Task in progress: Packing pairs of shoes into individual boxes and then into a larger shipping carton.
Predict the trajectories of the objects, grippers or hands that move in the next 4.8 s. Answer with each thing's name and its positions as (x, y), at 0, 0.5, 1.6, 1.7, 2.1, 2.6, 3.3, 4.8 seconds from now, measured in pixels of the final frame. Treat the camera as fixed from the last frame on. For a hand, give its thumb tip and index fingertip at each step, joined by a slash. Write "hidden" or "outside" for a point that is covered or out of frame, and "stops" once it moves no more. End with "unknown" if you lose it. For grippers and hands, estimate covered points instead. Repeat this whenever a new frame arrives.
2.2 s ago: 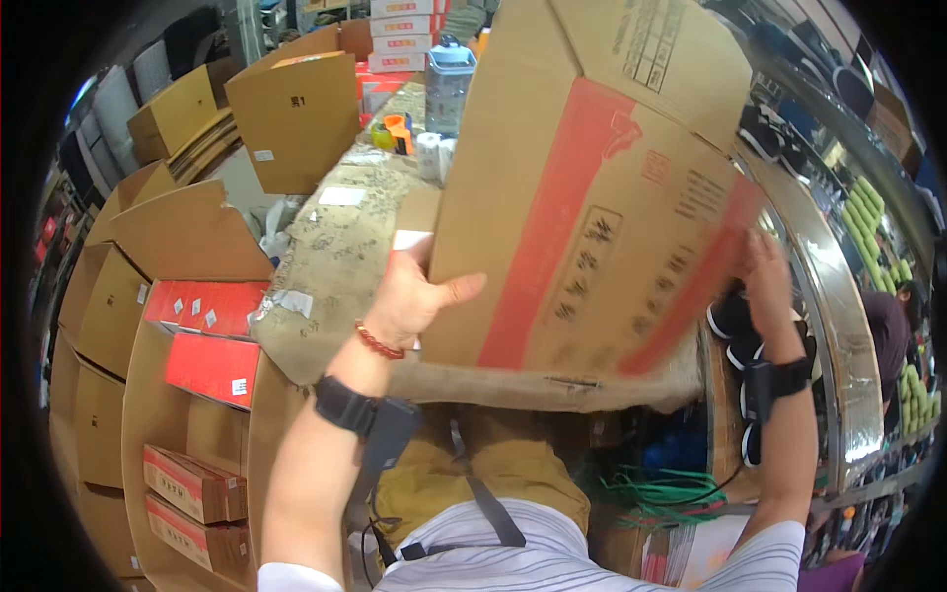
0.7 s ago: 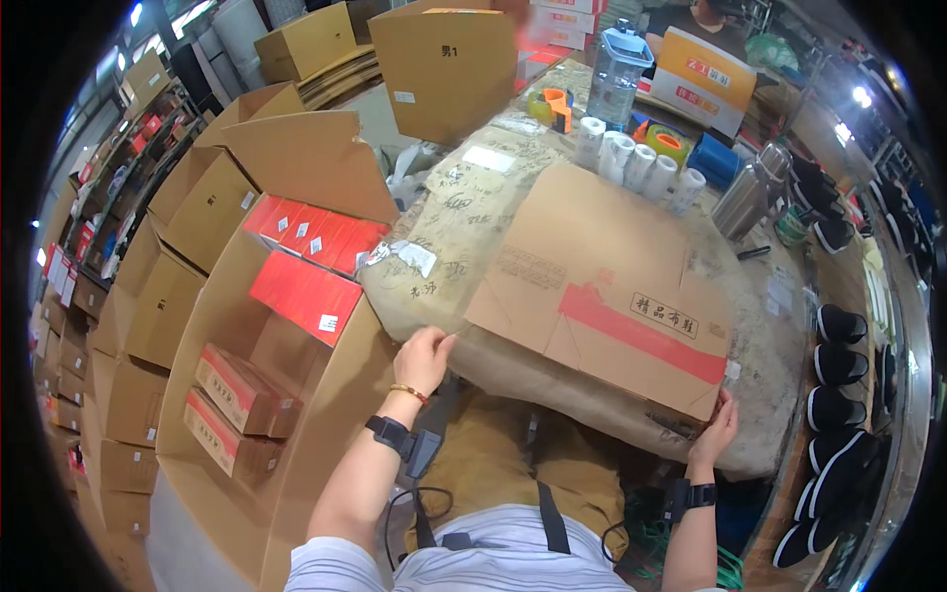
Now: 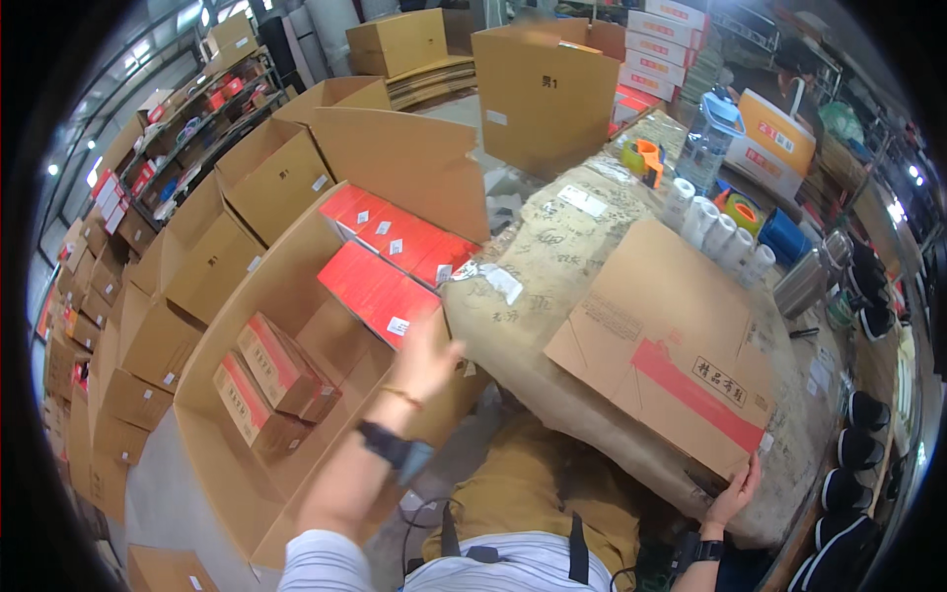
brown shoe box with red stripe: (669, 348) (675, 355) (734, 349) (751, 359) (727, 375) (714, 380) (715, 382) (719, 331)
pair of black slip-on shoes: (840, 562) (840, 562) (840, 562) (840, 562) (840, 562) (840, 562) (840, 531) (704, 359)
left hand: (459, 347)/(436, 304) (560, 360)/(550, 328) (654, 304)/(650, 222) (659, 313)/(666, 223) (664, 328)/(686, 264) (688, 343)/(696, 305) (690, 347)/(697, 314) (668, 333)/(643, 244)
right hand: (746, 467)/(754, 454) (712, 473)/(747, 449) (768, 345)/(772, 342) (851, 348)/(852, 345) (766, 375)/(787, 343) (800, 438)/(810, 427) (851, 539)/(832, 562) (775, 374)/(777, 370)

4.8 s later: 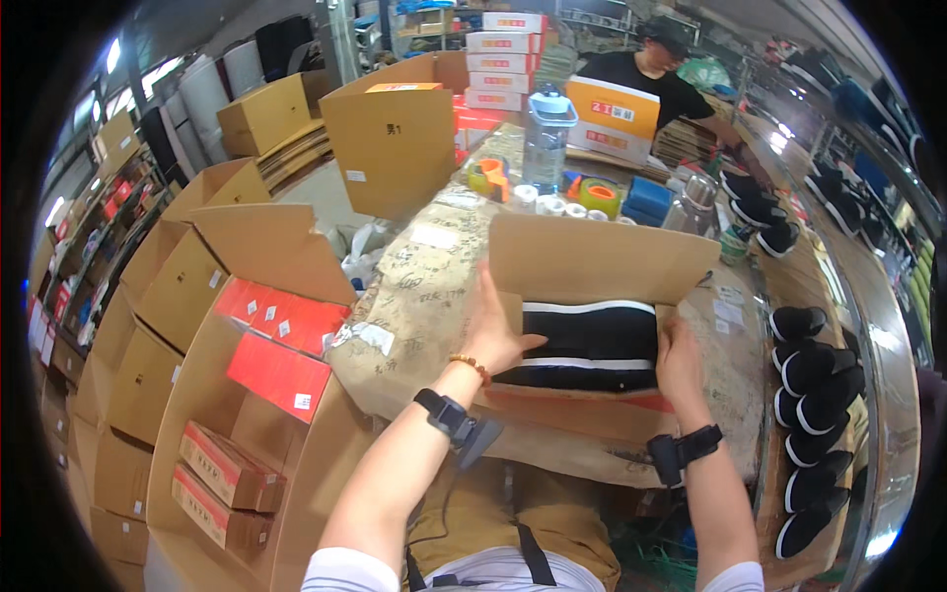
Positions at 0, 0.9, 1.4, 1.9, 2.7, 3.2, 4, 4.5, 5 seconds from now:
brown shoe box with red stripe: (589, 314) (560, 348) (466, 369) (196, 464) (220, 465) stops
brown shoe box with red stripe: hidden hidden hidden (541, 344) (548, 338) (566, 350) (634, 337) (600, 340) (604, 367)
left hand: (542, 332)/(489, 260) (576, 391)/(578, 316) (357, 369)/(352, 329) (199, 499)/(223, 494) (302, 407)/(270, 380) (457, 391)/(439, 355) (457, 271)/(476, 250) (530, 327)/(504, 242) (532, 331)/(539, 278)
right hand: (673, 331)/(675, 327) (664, 364)/(654, 315) (707, 308)/(674, 291) (559, 364)/(563, 338) (571, 361)/(571, 339) (633, 446)/(662, 411) (748, 345)/(760, 304) (672, 318)/(675, 318) (671, 350)/(688, 314)

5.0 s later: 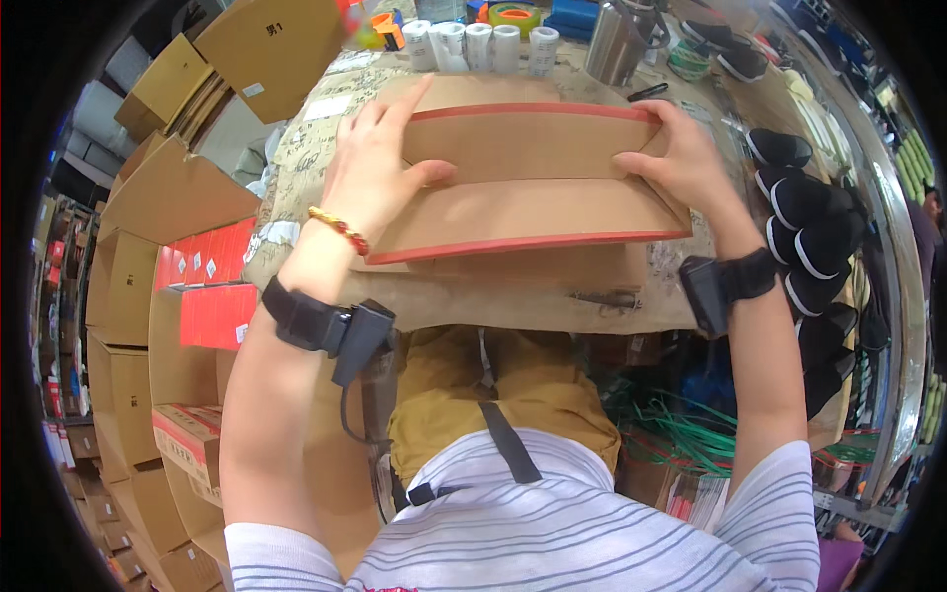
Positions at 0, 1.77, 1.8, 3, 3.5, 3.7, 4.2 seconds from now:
brown shoe box with red stripe: (525, 181) (528, 106) (528, 106) (518, 136) (520, 136) (516, 132) (516, 140)
pair of black slip-on shoes: (812, 219) (764, 243) (741, 236) (514, 161) (490, 172) (488, 174) (527, 176)
left hand: (430, 161)/(421, 96) (559, 263)/(573, 227) (600, 280)/(610, 239) (400, 150)/(387, 125) (389, 145)/(388, 129) (387, 142)/(381, 126) (455, 165)/(414, 135)
right hand: (623, 156)/(638, 112) (738, 221)/(707, 182) (734, 250)/(704, 209) (678, 131)/(675, 127) (484, 163)/(472, 124) (503, 155)/(486, 117) (537, 198)/(543, 176)

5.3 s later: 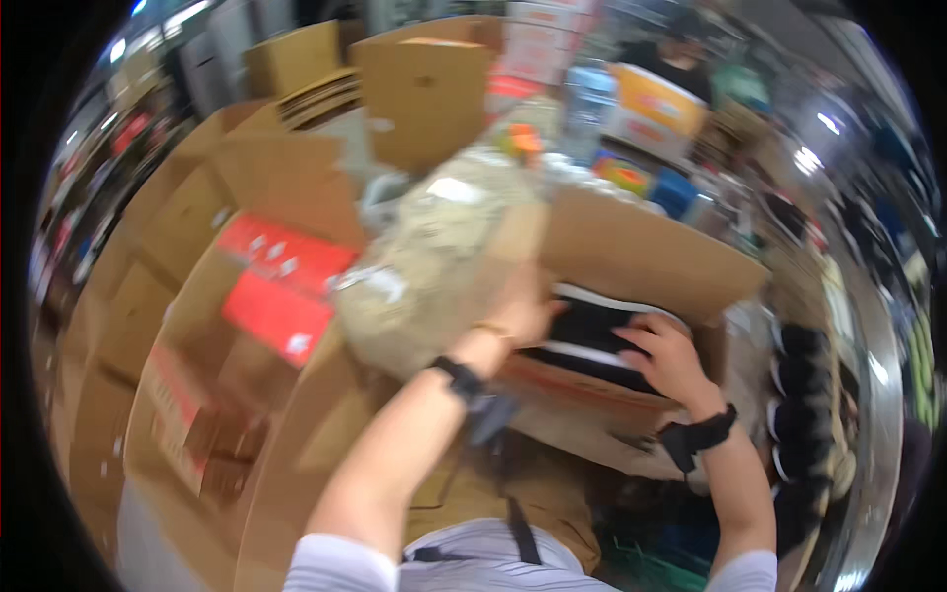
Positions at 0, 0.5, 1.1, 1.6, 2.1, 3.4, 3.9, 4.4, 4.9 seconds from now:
brown shoe box with red stripe: (629, 311) (626, 348) (612, 343) (590, 295) (576, 293) (588, 298) stops
white label roll: (678, 215) (678, 215) (678, 215) (678, 215) (656, 228) (665, 392) (668, 379) (573, 257) (582, 283)
small white label sticker: hidden hidden hidden hidden hidden hidden (676, 390) (694, 346) hidden
left hand: (565, 305)/(552, 276) (531, 304)/(541, 286) (559, 389)/(609, 312) (515, 342)/(564, 272) (536, 352)/(559, 283) (639, 428)/(642, 367) (631, 388)/(641, 367) (572, 269)/(569, 259) (571, 299)/(566, 269)
right hand: (643, 350)/(635, 335) (713, 349)/(724, 328) (655, 409)/(664, 338) (711, 298)/(710, 282) (662, 240)/(665, 230) (660, 400)/(654, 391) (668, 399)/(680, 390) (699, 350)/(691, 345) (669, 321)/(676, 305)

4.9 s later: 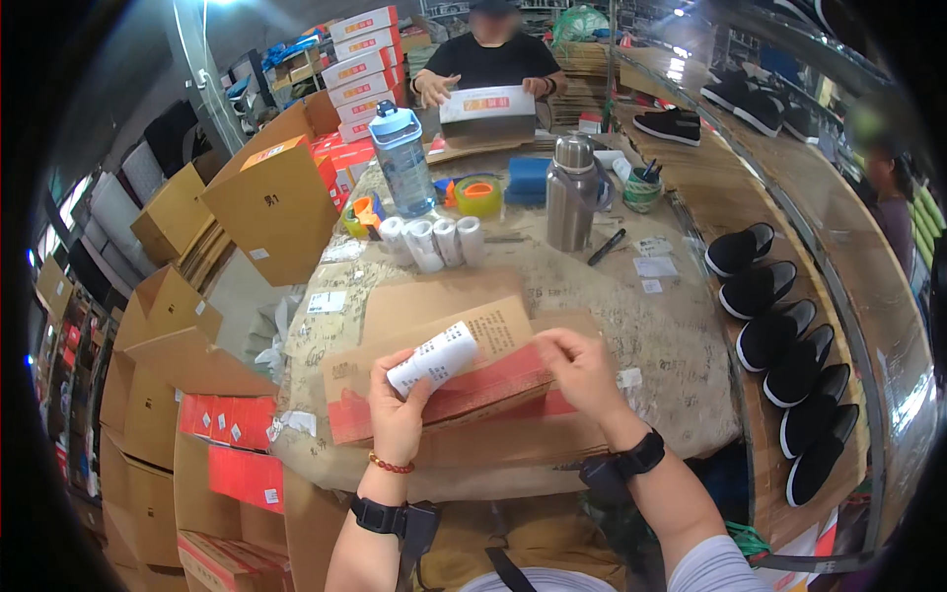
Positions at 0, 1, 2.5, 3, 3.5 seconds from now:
brown shoe box with red stripe: (436, 373) (432, 381) outside outside outside
white label roll: (432, 360) (494, 232) hidden hidden hidden
left hand: (429, 380)/(410, 355) (515, 437)/(506, 366) outside outside outside
right hand: (541, 346)/(545, 322) (511, 239)/(512, 222) (373, 522)/(382, 525) (347, 561)/(361, 557) (367, 560)/(379, 556)

